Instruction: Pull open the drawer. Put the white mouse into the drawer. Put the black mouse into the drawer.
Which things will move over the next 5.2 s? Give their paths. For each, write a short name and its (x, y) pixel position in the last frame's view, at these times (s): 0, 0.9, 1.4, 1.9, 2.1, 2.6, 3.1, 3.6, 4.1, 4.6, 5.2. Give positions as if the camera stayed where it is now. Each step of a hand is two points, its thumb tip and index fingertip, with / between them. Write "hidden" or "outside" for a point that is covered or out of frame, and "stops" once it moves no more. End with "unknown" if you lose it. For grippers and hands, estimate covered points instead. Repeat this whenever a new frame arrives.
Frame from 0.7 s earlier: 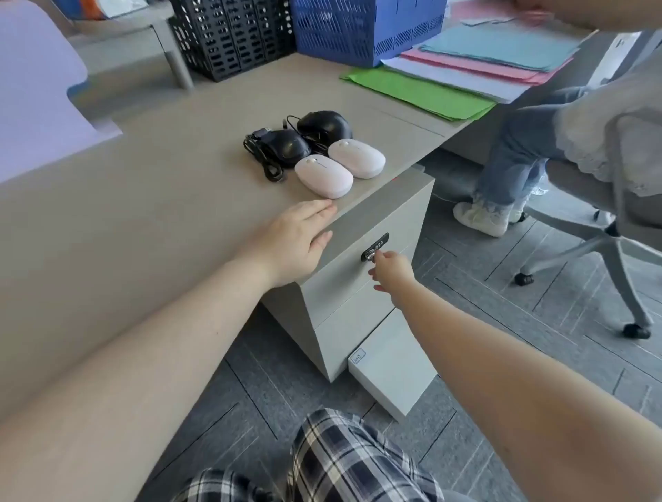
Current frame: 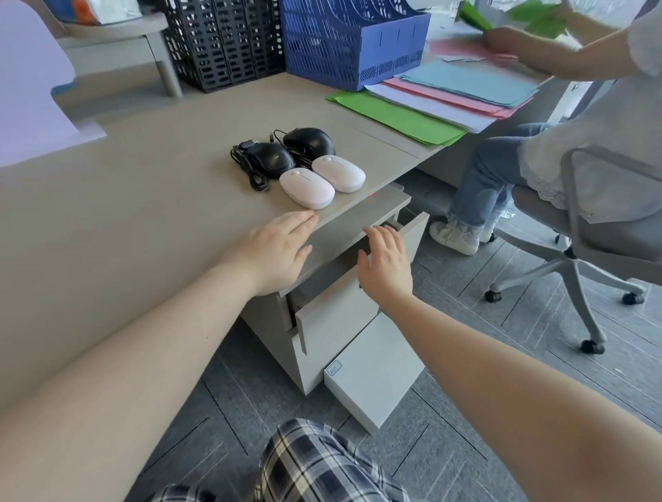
beige top drawer: (357, 285) (393, 309) (410, 327) (407, 336) stops
white wireless mouse: (307, 187) (307, 187) (307, 187) (307, 187) (307, 187) (308, 187) (358, 221) (369, 309) (360, 304) (365, 300) (350, 297)
white wireless mouse: (338, 173) (338, 173) (338, 173) (338, 173) (338, 173) (335, 170) (404, 214) (389, 280) (370, 278) (375, 281) (375, 281)
left hand: (310, 242)/(314, 214) (319, 262)/(308, 218) (316, 261)/(306, 219) (298, 217)/(289, 191) (312, 205)/(284, 175) (334, 200)/(281, 160) (377, 243)/(330, 186) (382, 322)/(347, 274) (368, 315)/(332, 272) (371, 290)/(350, 261) (305, 179)/(269, 148)
right hand: (367, 249)/(366, 231) (429, 317)/(446, 340) (458, 334)/(470, 350) (395, 249)/(403, 268) (363, 185)/(371, 195) (326, 175)/(341, 166) (395, 224)/(408, 197) (385, 290)/(394, 264) (365, 286)/(373, 263) (398, 262)/(393, 259) (340, 172)/(344, 163)

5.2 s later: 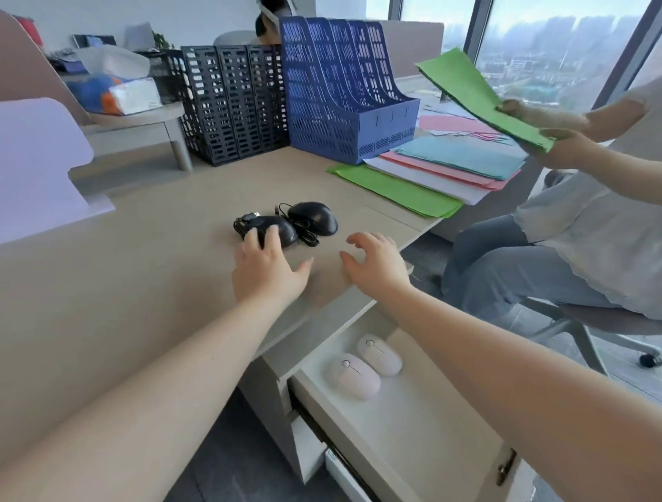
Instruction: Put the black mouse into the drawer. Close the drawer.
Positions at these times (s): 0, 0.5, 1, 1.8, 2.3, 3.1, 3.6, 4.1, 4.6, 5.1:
beige top drawer: (414, 414) (414, 414) (414, 414) (414, 414) (414, 414) (414, 414) (414, 414) (423, 423) (391, 386) (357, 354)
black wired mouse: (271, 231) (275, 231) (280, 241) (423, 379) (432, 413) (423, 446) (425, 447) (421, 455) (421, 455) hidden
black wired mouse: (312, 218) (302, 215) (304, 218) (445, 344) (441, 377) (423, 403) (428, 404) (455, 426) (455, 426) hidden
left hand: (309, 257)/(273, 226) (297, 243)/(261, 213) (304, 254)/(270, 224) (449, 399)/(407, 338) (453, 428)/(424, 389) (412, 445)/(400, 424) (422, 448)/(404, 433) (425, 357)/(408, 320) (338, 289)/(303, 267) (334, 274)/(307, 250)
right hand: (344, 249)/(348, 239) (294, 224)/(311, 201) (302, 226)/(315, 207) (442, 357)/(439, 334) (437, 387)/(444, 352) (430, 421)/(423, 387) (429, 423)/(428, 385) (523, 406)/(540, 370) (474, 357)/(479, 363) (391, 332)/(385, 327)

